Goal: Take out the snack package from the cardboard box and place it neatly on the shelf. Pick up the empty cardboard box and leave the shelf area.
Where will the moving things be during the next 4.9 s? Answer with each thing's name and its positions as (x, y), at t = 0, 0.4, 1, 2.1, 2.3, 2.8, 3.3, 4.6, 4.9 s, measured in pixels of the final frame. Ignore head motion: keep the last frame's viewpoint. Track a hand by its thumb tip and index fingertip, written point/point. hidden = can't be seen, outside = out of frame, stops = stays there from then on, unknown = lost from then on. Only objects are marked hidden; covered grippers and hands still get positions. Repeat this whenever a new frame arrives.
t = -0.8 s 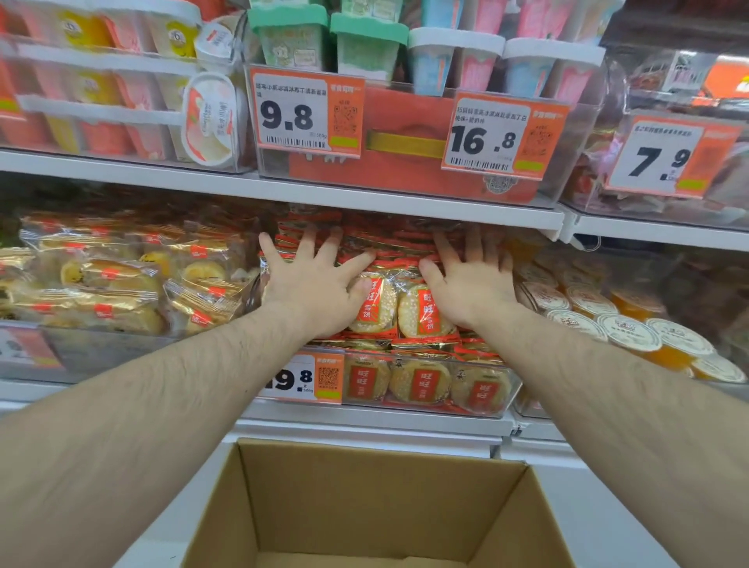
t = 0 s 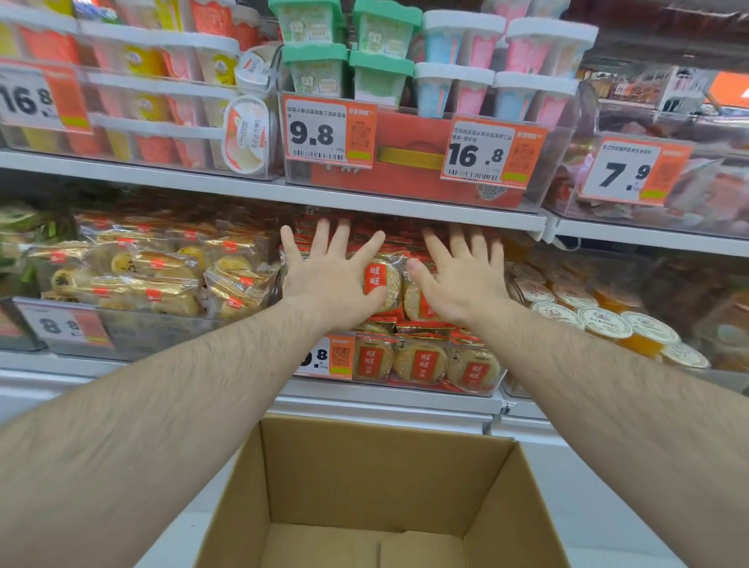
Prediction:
open brown cardboard box: (380, 509) (380, 509) (380, 509) (380, 509) (380, 509) outside outside hidden hidden
left hand: (390, 281)/(382, 226) (397, 431)/(397, 363) outside/(382, 548) outside outside outside outside unknown
right hand: (411, 258)/(428, 227) (404, 420)/(414, 383) outside/(386, 546) outside outside outside unknown

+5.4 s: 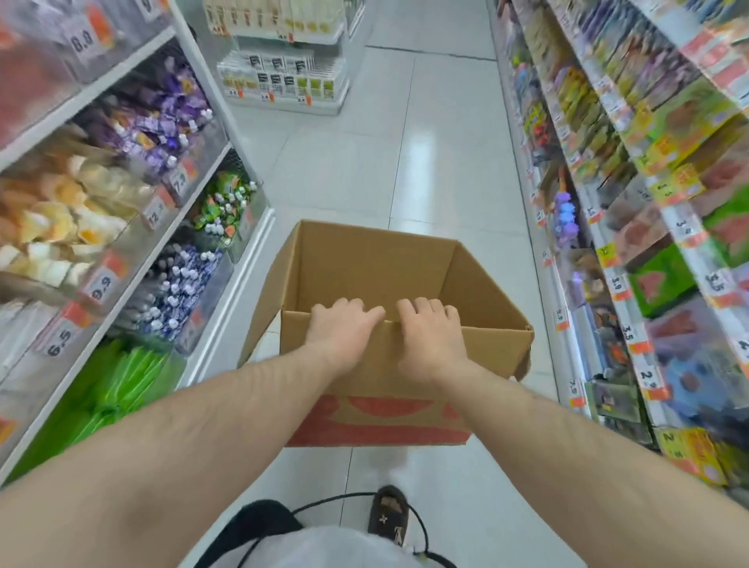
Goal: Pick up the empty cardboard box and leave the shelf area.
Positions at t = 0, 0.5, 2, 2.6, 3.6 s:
open brown cardboard box: (389, 326) (409, 180) (405, 16) (413, 6) (377, 62)
left hand: (355, 329)/(374, 316) (317, 167)/(350, 162) (395, 15)/(398, 12) (398, 3)/(401, 1) (362, 69)/(366, 70)
right hand: (408, 348)/(401, 312) (441, 185)/(429, 176) (425, 19)/(419, 4) (427, 5)/(422, 2) (388, 77)/(383, 76)

